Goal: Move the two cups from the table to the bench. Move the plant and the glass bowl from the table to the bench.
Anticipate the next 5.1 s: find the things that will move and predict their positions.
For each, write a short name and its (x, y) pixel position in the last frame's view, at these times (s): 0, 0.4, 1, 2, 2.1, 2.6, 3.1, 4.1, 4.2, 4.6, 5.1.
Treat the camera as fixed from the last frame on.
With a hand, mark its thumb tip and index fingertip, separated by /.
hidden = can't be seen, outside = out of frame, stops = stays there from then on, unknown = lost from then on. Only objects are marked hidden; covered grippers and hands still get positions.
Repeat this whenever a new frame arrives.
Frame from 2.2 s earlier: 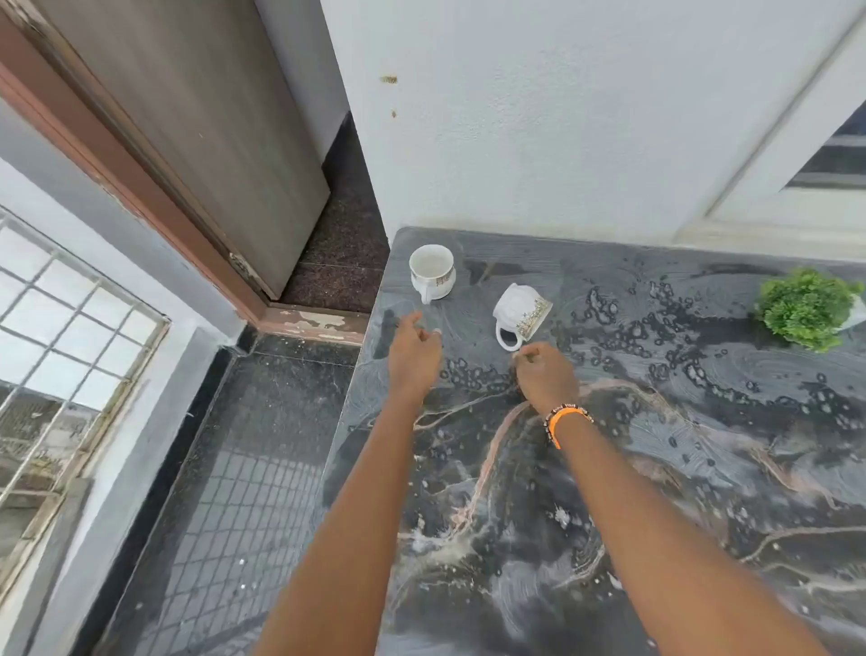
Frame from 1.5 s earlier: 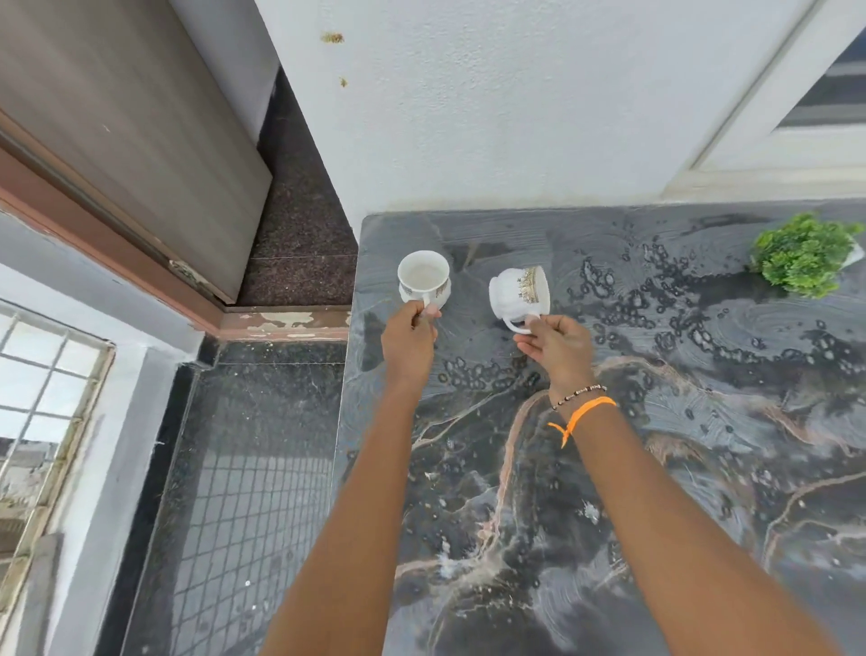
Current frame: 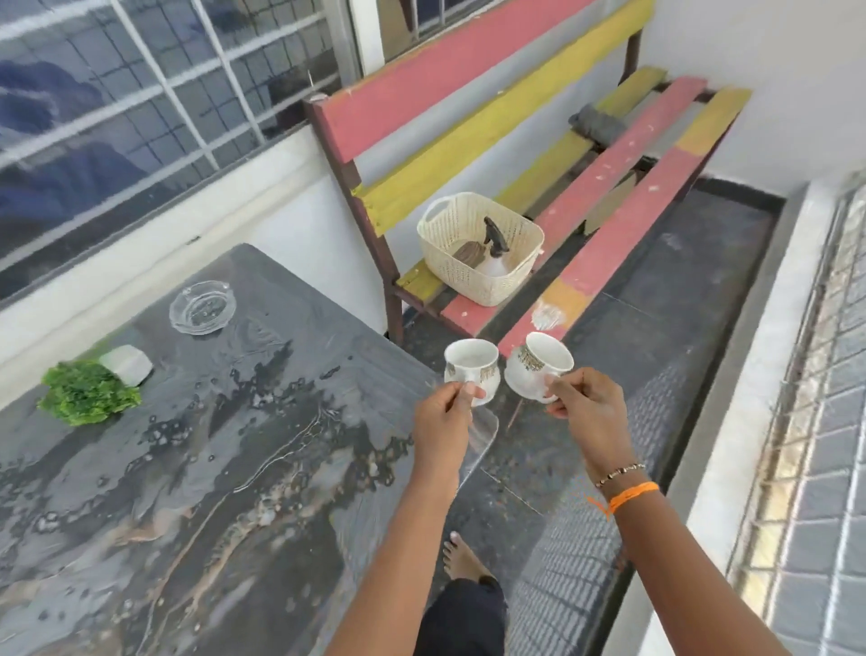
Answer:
white cup with gold pattern: (471, 369) (535, 306) (534, 315) (536, 329) stops
white cup with gold pattern: (539, 365) (583, 308) (558, 299) (552, 303) stops
small green plant in white pot: (95, 387) (95, 387) (95, 387) (95, 387) (95, 387) (95, 387) (99, 380) (131, 363) (162, 347) (341, 290) (545, 236)
clear glass bowl: (203, 307) (203, 307) (203, 307) (203, 307) (203, 307) (203, 307) (203, 307) (258, 330) (270, 322) (402, 267) (580, 231)
left hand: (469, 384)/(486, 400) (534, 319)/(545, 333) (536, 325)/(542, 333) (496, 323)/(503, 311) (463, 325)/(470, 309) (213, 409)/(206, 400) (104, 383)/(96, 413) (150, 371)/(144, 388) (171, 359)/(164, 369) (337, 297)/(332, 296) (539, 247)/(540, 243)
right hand: (548, 375)/(553, 395) (590, 321)/(596, 328) (567, 313)/(575, 311) (506, 301)/(510, 303) (470, 305)/(471, 306) (261, 359)/(258, 363) (220, 335)/(213, 317) (268, 323)/(283, 333) (288, 317)/(297, 324) (422, 266)/(427, 273) (596, 241)/(600, 244)

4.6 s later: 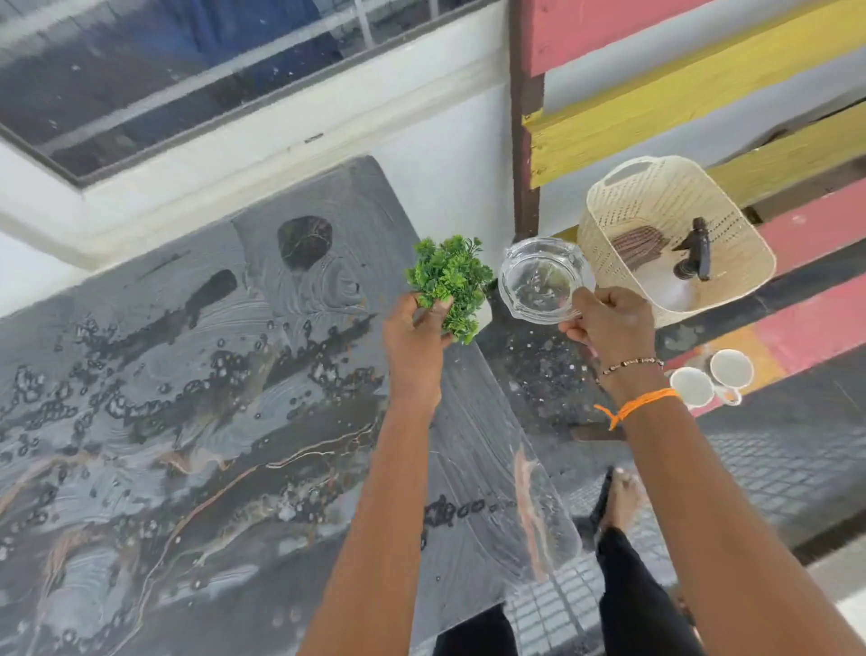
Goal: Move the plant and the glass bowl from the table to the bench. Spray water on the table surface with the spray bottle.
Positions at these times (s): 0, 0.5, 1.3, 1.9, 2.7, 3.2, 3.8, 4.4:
small green plant in white pot: (452, 284) (783, 299) (794, 322) (799, 331) (799, 330) (799, 330) (799, 330) hidden
clear glass bowl: (545, 280) (854, 306) (829, 331) (835, 327) (835, 327) (835, 327) (835, 327) hidden
white spray bottle with black nozzle: (677, 275) (677, 275) (677, 275) (677, 275) (677, 275) (672, 276) (680, 270) outside
left hand: (443, 299)/(438, 289) (770, 313)/(774, 306) (779, 335)/(784, 328) (793, 353)/(774, 329) (692, 306)/(706, 291) (677, 326)/(691, 309) (603, 338)/(620, 324) outside
right hand: (573, 289)/(577, 306) outside (834, 355)/(840, 356) (847, 363)/(847, 360) (709, 289)/(708, 259) (687, 271)/(676, 258) (694, 258)/(687, 223) outside/(127, 653)

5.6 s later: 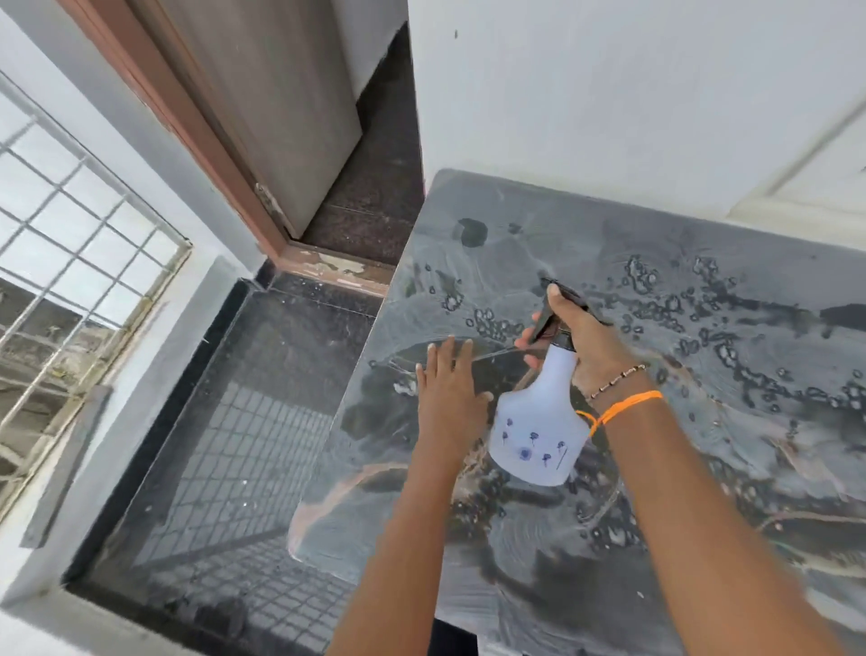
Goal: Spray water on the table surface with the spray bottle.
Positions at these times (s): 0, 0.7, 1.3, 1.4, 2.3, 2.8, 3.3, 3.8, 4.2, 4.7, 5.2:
white spray bottle with black nozzle: (544, 406) (616, 413) (812, 453) (862, 468) outside outside outside (775, 649) (671, 638) outside outside
left hand: (481, 388)/(466, 337) (536, 398)/(514, 333) (729, 440)/(724, 382) (770, 448)/(772, 393) (811, 498)/(789, 403) (859, 597)/(857, 488) (749, 574)/(734, 465) (657, 548)/(628, 447) (548, 561)/(490, 470) (462, 597)/(362, 540) (456, 607)/(349, 559)
right hand: (545, 287)/(534, 321) (657, 302)/(644, 325) outside outside outside outside outside (817, 501)/(823, 545) (625, 479)/(651, 538) (468, 567)/(495, 605) (422, 594)/(453, 633)

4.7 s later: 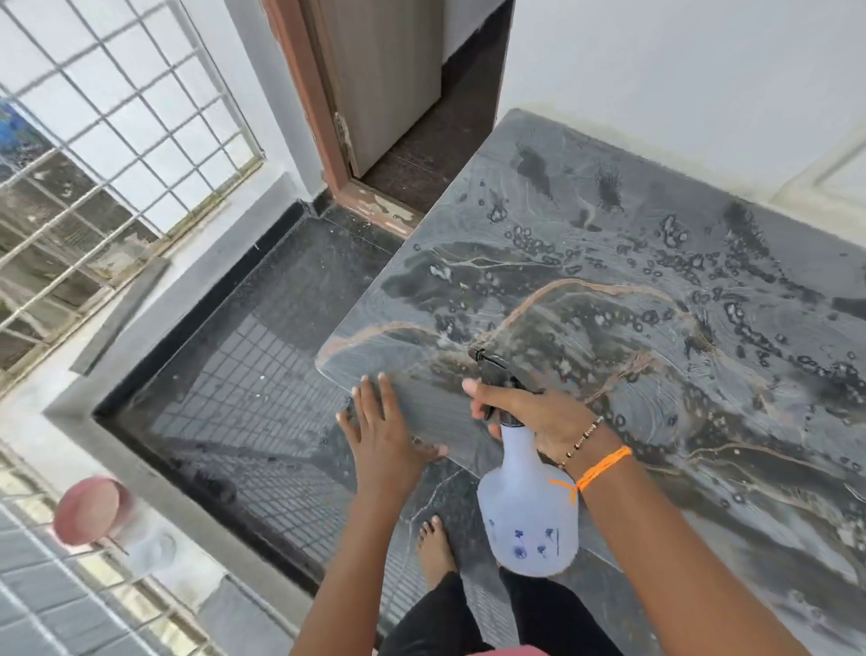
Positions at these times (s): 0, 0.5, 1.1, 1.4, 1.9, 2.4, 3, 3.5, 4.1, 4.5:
white spray bottle with black nozzle: (524, 487) (475, 527) (609, 626) outside outside outside outside outside outside outside
left hand: (445, 440)/(375, 372) (439, 443)/(362, 382) (517, 484)/(449, 399) (594, 550)/(562, 445) (674, 623)/(670, 529) outside outside outside outside outside
right hand: (463, 381)/(478, 409) (418, 405)/(437, 437) (574, 477)/(580, 505) (668, 557)/(672, 568) (799, 647)/outside outside outside outside outside outside

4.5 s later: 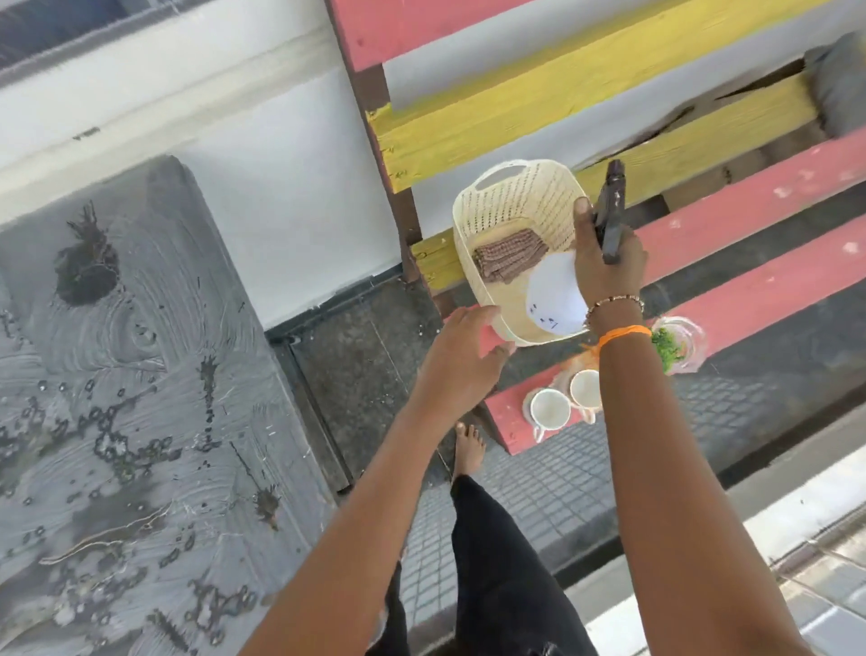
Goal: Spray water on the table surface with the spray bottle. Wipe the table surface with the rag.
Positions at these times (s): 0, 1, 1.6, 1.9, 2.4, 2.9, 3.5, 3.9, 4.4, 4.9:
white spray bottle with black nozzle: (571, 275) (544, 274) (544, 274) (544, 274) (544, 274) hidden hidden hidden hidden hidden
red checkered rag: (510, 254) (510, 254) (510, 243) (485, 199) (355, 340) outside outside outside outside outside
left hand: (507, 342)/(499, 302) (508, 282)/(508, 268) (497, 267)/(506, 254) (497, 236)/(464, 189) (332, 337)/(334, 328) outside outside outside outside outside
right hand: (581, 200)/(578, 245) (575, 255)/(554, 247) (515, 234)/(537, 228) (488, 192)/(494, 193) (334, 276)/(319, 270) outside outside outside outside outside

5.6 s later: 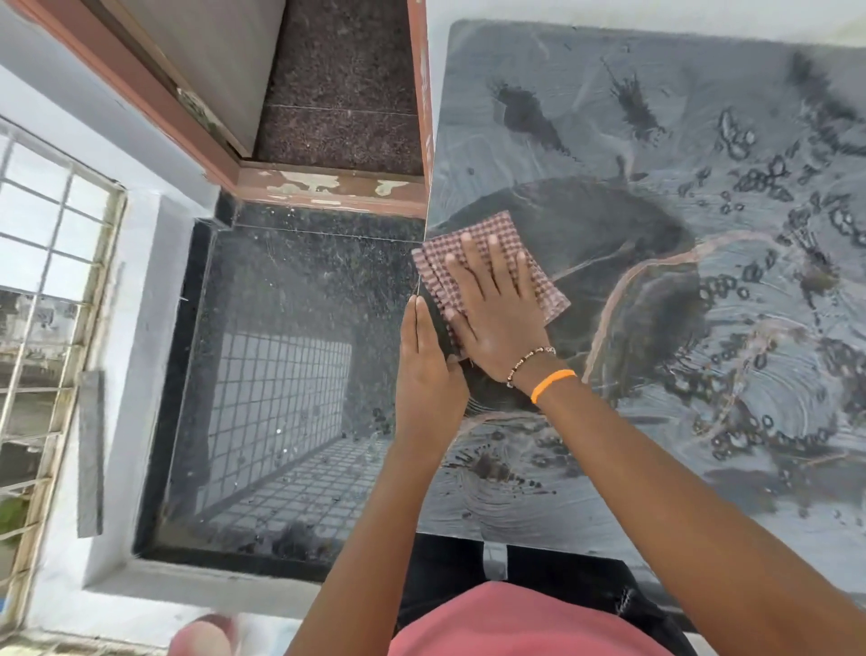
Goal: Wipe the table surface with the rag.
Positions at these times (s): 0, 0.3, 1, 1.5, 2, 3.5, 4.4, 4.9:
red checkered rag: (489, 281) (512, 170) (490, 150) (608, 150) (498, 66) (597, 78) (591, 172) (812, 263)
left hand: (449, 354)/(414, 293) (510, 326)/(447, 259) (560, 310)/(468, 240) (559, 289)/(484, 211) (560, 284)/(489, 206) (637, 291)/(563, 192) (625, 322)/(542, 230) (612, 355)/(560, 253)
right hand: (452, 309)/(454, 258) (483, 191)/(480, 142) (447, 175)/(434, 129) (554, 157)/(576, 103) (449, 81)/(459, 30) (544, 99)/(559, 47) (541, 203)/(550, 144) (743, 263)/(791, 218)

